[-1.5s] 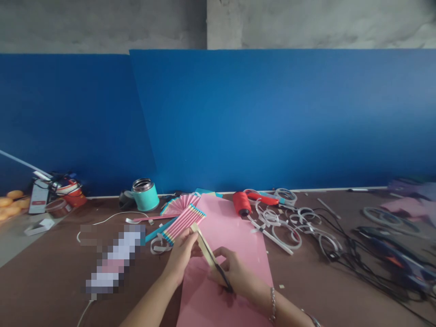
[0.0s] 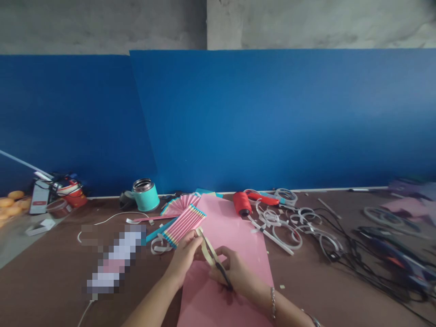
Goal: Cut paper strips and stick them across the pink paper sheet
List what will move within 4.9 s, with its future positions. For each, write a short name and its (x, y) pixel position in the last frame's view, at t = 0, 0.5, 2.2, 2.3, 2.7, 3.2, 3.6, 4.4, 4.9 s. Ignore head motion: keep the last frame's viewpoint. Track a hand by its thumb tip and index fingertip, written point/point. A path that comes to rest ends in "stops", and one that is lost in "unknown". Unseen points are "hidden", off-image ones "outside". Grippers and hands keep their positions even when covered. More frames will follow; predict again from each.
black-handled scissors: (217, 263) (218, 263) (221, 252) (220, 252) (226, 239) (227, 242) stops
long pale yellow paper strip: (206, 251) (206, 252) (204, 242) (205, 243) (195, 238) (205, 245) (207, 238) (213, 248) (204, 236)
narrow pale yellow paper strip: hidden (214, 247) hidden hidden (202, 233) hidden hidden hidden hidden
left hand: (205, 237)/(202, 243) (207, 239)/(205, 244) (193, 228)/(191, 231) unknown
right hand: (207, 271)/(210, 262) (208, 273)/(211, 260) (224, 250)/(218, 270) (223, 252)/(216, 269) (229, 241)/(218, 243) (219, 255)/(219, 239) (217, 255)/(219, 244) (218, 262)/(216, 255) (216, 256)/(219, 244)

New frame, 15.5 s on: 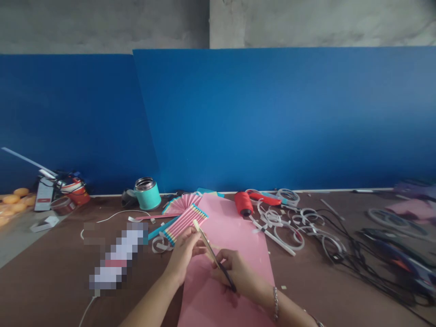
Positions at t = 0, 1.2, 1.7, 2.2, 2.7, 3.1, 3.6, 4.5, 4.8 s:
black-handled scissors: (217, 261) (217, 261) (217, 261) (217, 262) (218, 259) (237, 237) (246, 236) stops
long pale yellow paper strip: (206, 245) (208, 247) (208, 249) (209, 249) (211, 249) (215, 240) (209, 245) (216, 260) (216, 260)
thin pale yellow paper strip: hidden hidden hidden hidden hidden (208, 250) (201, 245) (188, 236) (188, 236)
left hand: (201, 232)/(201, 236) (202, 231)/(201, 235) (201, 231)/(200, 237) (203, 233)/(201, 238) (206, 237)/(204, 242) (196, 228)/(196, 233) (198, 238)/(195, 245) (173, 233)/(180, 220) (179, 237)/(186, 225)
right hand: (213, 275)/(216, 271) (213, 276)/(216, 271) (212, 274)/(215, 270) (212, 274)/(215, 270) (210, 267)/(215, 264) (230, 244)/(236, 240) (249, 240)/(248, 238) (249, 242)/(244, 233) (248, 241)/(243, 232)

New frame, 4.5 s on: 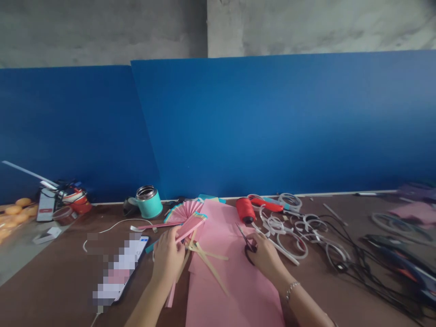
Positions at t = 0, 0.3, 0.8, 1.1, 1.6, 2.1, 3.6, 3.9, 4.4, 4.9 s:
black-handled scissors: (247, 243) (248, 243) (241, 242) (228, 248) (233, 261) (233, 248) (233, 253) (233, 254) (223, 269) (222, 270)
teal paper strip: (151, 248) (151, 248) (151, 248) (151, 248) (151, 248) (177, 230) (217, 241) (216, 242) (193, 234) (198, 238)
left hand: (176, 243)/(182, 229) (182, 247)/(188, 234) (211, 267)/(221, 266) (210, 256)/(209, 236) (205, 246)/(212, 248) (175, 237)/(178, 236) (209, 259)/(214, 230) (219, 254)/(220, 251) (196, 237)/(196, 245) (201, 241)/(199, 249)
right hand: (252, 250)/(247, 241) (251, 250)/(246, 240) (244, 248)/(236, 239) (235, 263)/(226, 249) (246, 276)/(230, 266) (242, 260)/(231, 255) (224, 263)/(228, 260) (223, 263)/(228, 261) (216, 281)/(216, 276) (216, 285)/(214, 281)

